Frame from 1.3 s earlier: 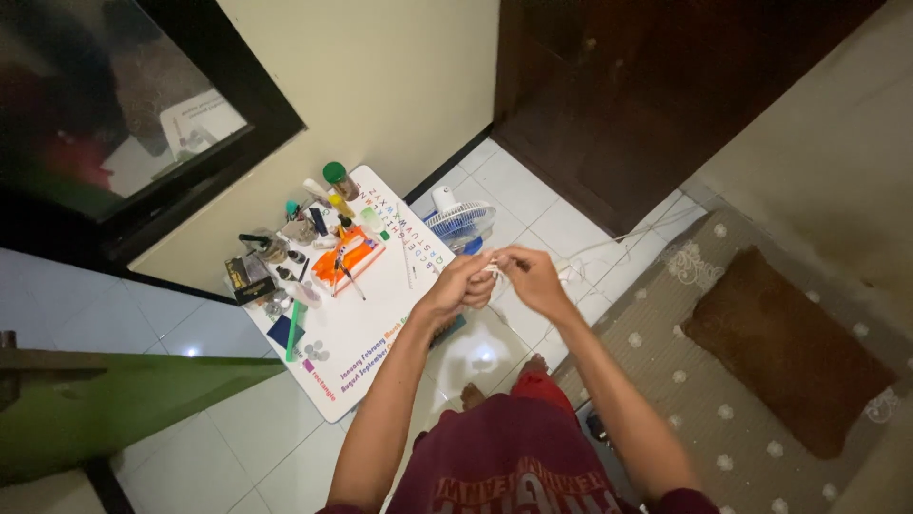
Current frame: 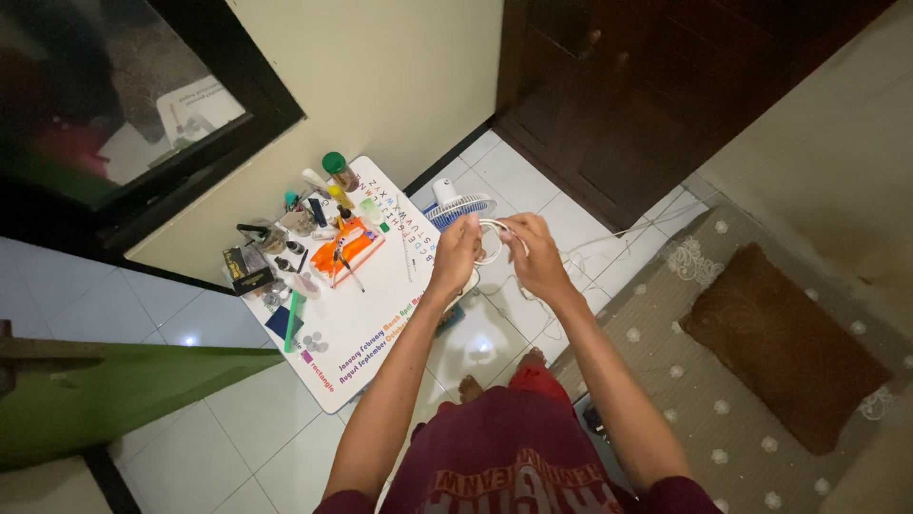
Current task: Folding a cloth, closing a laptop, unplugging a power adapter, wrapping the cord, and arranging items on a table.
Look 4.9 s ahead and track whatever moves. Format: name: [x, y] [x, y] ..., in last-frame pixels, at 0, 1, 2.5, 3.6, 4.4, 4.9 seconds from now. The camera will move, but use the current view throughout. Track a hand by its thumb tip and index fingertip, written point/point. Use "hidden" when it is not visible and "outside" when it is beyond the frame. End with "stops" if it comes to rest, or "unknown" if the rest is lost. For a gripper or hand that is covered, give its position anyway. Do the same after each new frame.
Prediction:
white charging cable: [489, 238] [484, 243] [488, 259] stops
left hand: [474, 217]/[483, 237] [470, 219]/[477, 240] [472, 241]/[480, 245] stops
right hand: [505, 234]/[494, 226] [504, 237]/[493, 239] [500, 248]/[494, 240] stops

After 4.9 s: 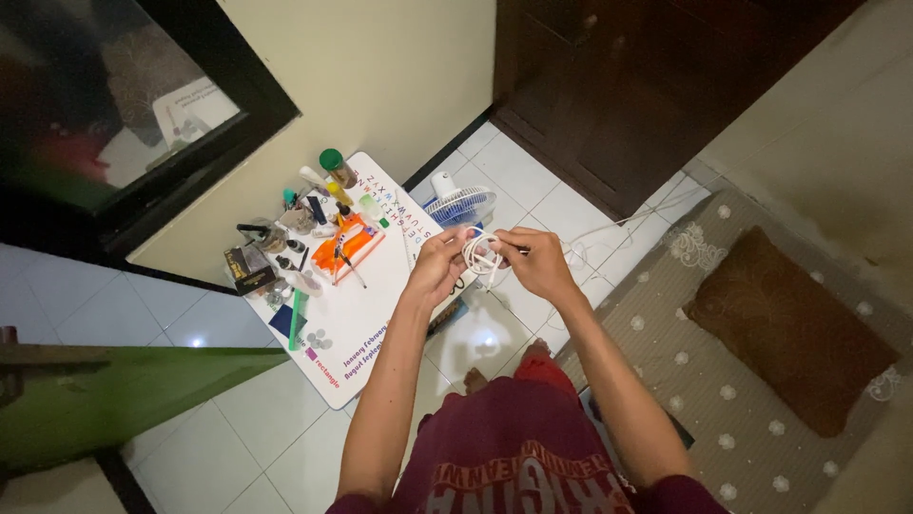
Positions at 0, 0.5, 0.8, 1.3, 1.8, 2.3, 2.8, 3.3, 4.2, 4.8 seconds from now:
white charging cable: [482, 254] [482, 259] [494, 252] [490, 246] [490, 246] [491, 258] [493, 262] [461, 243] [475, 250] [435, 257]
left hand: [466, 230]/[473, 230] [465, 230]/[472, 229] [475, 238]/[479, 238] [482, 247]/[484, 236] [466, 231]/[479, 240] [466, 229]/[499, 251] [485, 233]/[489, 241] [445, 227]/[441, 235] [457, 231]/[477, 229] [404, 245]/[428, 266]
right hand: [493, 243]/[487, 229] [492, 251]/[482, 237] [503, 238]/[498, 225] [498, 236]/[494, 221] [509, 227]/[494, 221] [506, 237]/[509, 225] [500, 248]/[511, 221] [508, 240]/[492, 225] [486, 248]/[489, 228] [420, 262]/[423, 239]

